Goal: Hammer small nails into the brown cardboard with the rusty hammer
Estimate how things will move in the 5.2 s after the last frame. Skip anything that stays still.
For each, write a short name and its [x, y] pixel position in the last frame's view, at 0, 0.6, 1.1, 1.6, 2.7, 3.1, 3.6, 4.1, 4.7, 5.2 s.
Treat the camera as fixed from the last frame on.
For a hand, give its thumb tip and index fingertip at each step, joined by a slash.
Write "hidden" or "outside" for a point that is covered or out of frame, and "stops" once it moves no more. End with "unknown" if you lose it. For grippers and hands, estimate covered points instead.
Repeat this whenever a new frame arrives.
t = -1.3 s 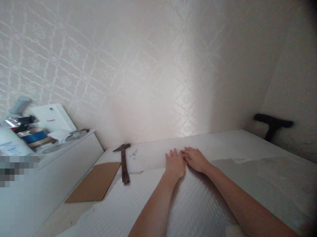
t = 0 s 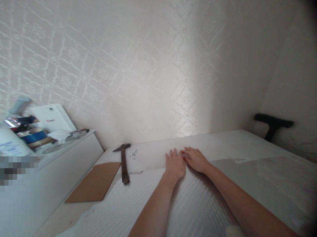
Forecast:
right hand: [185, 157]/[181, 152] [185, 157]/[181, 152] [185, 157]/[181, 152] [185, 157]/[181, 152] [191, 173]/[186, 166] stops

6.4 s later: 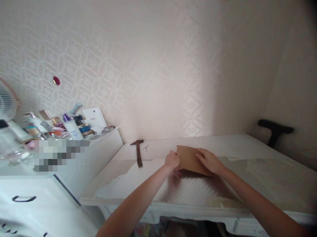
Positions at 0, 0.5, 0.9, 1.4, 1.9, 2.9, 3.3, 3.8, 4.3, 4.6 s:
left hand: [178, 154]/[177, 154] [180, 156]/[178, 150] [180, 155]/[179, 149] [161, 148]/[159, 146] [146, 150]/[147, 151] [155, 152]/[156, 153] [172, 155]/[173, 157] [160, 147]/[160, 147] [137, 153]/[134, 151] [135, 153]/[132, 149]
right hand: [197, 154]/[194, 149] [195, 158]/[193, 153] [191, 153]/[191, 152] [194, 151]/[192, 148] [194, 152]/[191, 150] stops

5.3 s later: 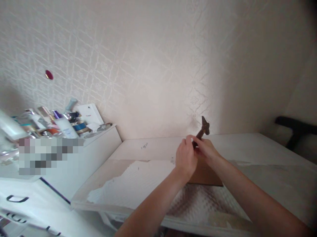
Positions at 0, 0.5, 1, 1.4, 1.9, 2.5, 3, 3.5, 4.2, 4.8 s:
rusty hammer: [198, 138] [206, 145] [206, 143] [207, 144] [206, 143] [203, 144] [202, 144] [202, 144] [199, 146] [199, 147]
small metal nail: hidden hidden [172, 158] [173, 154] [181, 149] [183, 153] stops
left hand: [193, 151]/[193, 138] [170, 155]/[173, 154] [169, 157]/[172, 160] [171, 154]/[173, 155] [181, 148]/[182, 148] [182, 153]/[185, 153] [182, 154]/[184, 154] [181, 155]/[184, 154] [181, 155]/[180, 147] [181, 155]/[179, 146]
right hand: [192, 138]/[191, 141] [197, 142]/[197, 140] [202, 143]/[200, 145] [202, 144]/[200, 146] [202, 145]/[198, 143] [202, 147]/[199, 146] [203, 147]/[199, 145] [202, 147]/[200, 147] [200, 152]/[200, 156] [199, 155]/[199, 158]

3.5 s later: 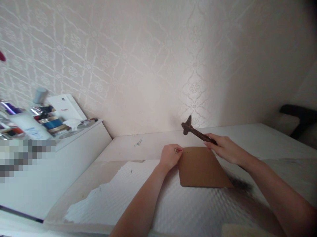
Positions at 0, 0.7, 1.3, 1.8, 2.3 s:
rusty hammer: [211, 141] [209, 145] [209, 147] stops
left hand: [181, 152]/[184, 151] [180, 152]/[178, 143] stops
right hand: [206, 143]/[202, 143] [205, 149]/[204, 153] [203, 152]/[202, 156] stops

